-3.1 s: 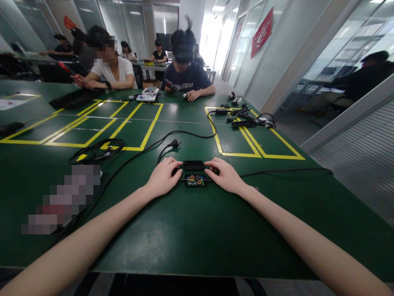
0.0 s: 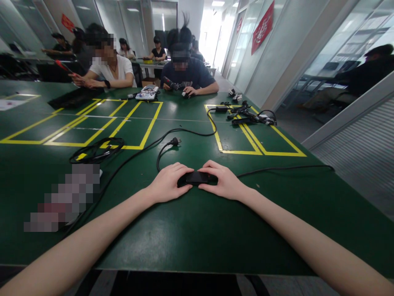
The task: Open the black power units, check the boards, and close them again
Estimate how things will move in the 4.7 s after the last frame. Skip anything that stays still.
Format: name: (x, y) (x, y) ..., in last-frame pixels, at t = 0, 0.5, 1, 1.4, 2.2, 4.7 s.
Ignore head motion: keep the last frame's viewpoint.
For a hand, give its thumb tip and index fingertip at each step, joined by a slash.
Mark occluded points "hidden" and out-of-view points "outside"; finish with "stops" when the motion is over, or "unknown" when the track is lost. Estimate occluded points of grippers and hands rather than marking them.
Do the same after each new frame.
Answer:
left hand: (190, 185)/(194, 173) (192, 185)/(194, 176) (193, 186)/(194, 179) (195, 186)/(195, 175) (195, 184)/(190, 176) (191, 184)/(194, 183)

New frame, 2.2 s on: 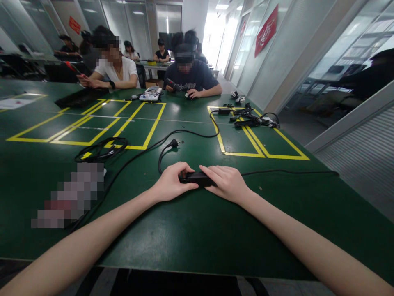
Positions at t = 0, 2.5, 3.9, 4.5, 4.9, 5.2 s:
power unit circuit board with black cords: hidden hidden (279, 150) (210, 174) (203, 180) (202, 178)
black plastic casing cover: (198, 177) hidden hidden (205, 166) (199, 171) (200, 167)
black plastic casing base: (198, 183) hidden (271, 151) (208, 183) (205, 194) (202, 192)
left hand: (197, 185)/(193, 177) (194, 185)/(196, 185) (193, 186)/(197, 185) (196, 187)/(201, 174) (195, 188)/(200, 176) (196, 188)/(201, 173)

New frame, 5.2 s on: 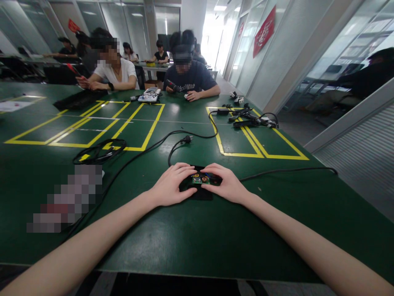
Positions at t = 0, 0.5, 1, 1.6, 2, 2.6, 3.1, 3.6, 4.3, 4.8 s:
black plastic casing base: (201, 195) (201, 195) (201, 195) (201, 195) (201, 195) (199, 190) (196, 184) stops
left hand: (195, 189)/(200, 174) (192, 181)/(192, 178) (190, 180)/(190, 178) (189, 179)/(188, 177) (191, 178)/(189, 177) (193, 193)/(190, 183) (191, 185)/(189, 177) (185, 178)/(182, 184) (185, 170)/(184, 168) (187, 173)/(186, 171)
right hand: (201, 186)/(198, 175) (204, 189)/(198, 178) (201, 185)/(197, 173) (207, 176)/(204, 168) (210, 175)/(209, 177) (210, 184)/(210, 186) (209, 179)/(209, 180) (209, 175)/(209, 181) (207, 168)/(206, 167) (205, 172)/(209, 170)

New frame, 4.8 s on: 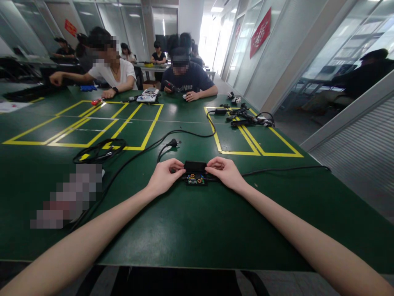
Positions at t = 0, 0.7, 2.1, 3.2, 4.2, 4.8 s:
black plastic casing cover: (195, 167) (196, 167) (197, 179) (198, 182) (199, 180) (195, 179)
left hand: (186, 171)/(185, 169) (184, 171)/(185, 170) (190, 190)/(189, 179) (193, 189)/(195, 182) (197, 186)/(196, 178) (198, 186)/(197, 175)
right hand: (203, 169)/(207, 168) (204, 170)/(204, 164) (206, 190)/(198, 176) (198, 189)/(195, 181) (198, 187)/(199, 179) (203, 183)/(198, 178)

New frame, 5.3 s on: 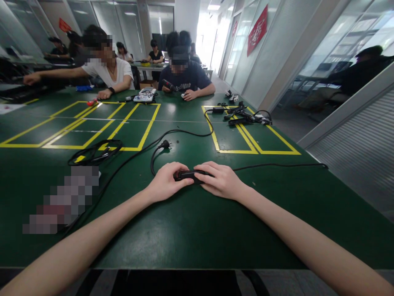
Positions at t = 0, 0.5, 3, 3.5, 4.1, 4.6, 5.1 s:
power unit circuit board with black cords: hidden hidden hidden hidden (238, 153) (200, 184) (201, 182)
black plastic casing base: (191, 178) (193, 180) (266, 149) (248, 154) (233, 159) (200, 196) (198, 194)
left hand: (193, 180)/(189, 175) (193, 182)/(189, 175) (186, 179)/(188, 181) (186, 180)/(187, 182) (186, 180)/(189, 179) (192, 192)/(190, 182) (191, 190)/(194, 170)

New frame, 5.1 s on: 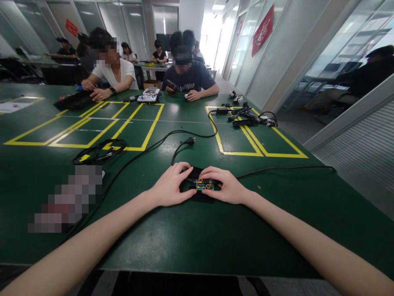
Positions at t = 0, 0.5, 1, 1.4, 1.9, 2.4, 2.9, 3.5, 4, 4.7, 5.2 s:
power unit circuit board with black cords: (204, 184) (204, 181) (204, 179) (200, 175) (198, 173) (198, 173) (197, 173) (199, 174) (200, 184) (198, 178) (198, 177)
black plastic casing cover: (195, 172) (197, 169) (199, 167) (199, 164) (197, 162) stops
black plastic casing base: (203, 197) (203, 197) (201, 194) (199, 189) (199, 187) (200, 187) (200, 187) (200, 187) (200, 187) (198, 183) (198, 182)
left hand: (194, 192)/(197, 172) (195, 195)/(199, 168) (191, 179)/(195, 174) (189, 176)/(192, 170) (186, 173)/(189, 166) (186, 172)/(188, 168) (186, 171)/(187, 167) (185, 172)/(184, 175) (186, 182)/(184, 183) (185, 177)/(188, 178) (185, 178)/(185, 180)
right hand: (202, 190)/(198, 183) (201, 185)/(199, 179) (202, 184)/(199, 174) (206, 183)/(198, 170) (205, 180)/(199, 165) (205, 184)/(199, 168) (203, 179)/(198, 166) (213, 172)/(212, 176) (213, 180)/(213, 183) (211, 183)/(209, 178) (209, 182)/(210, 181)

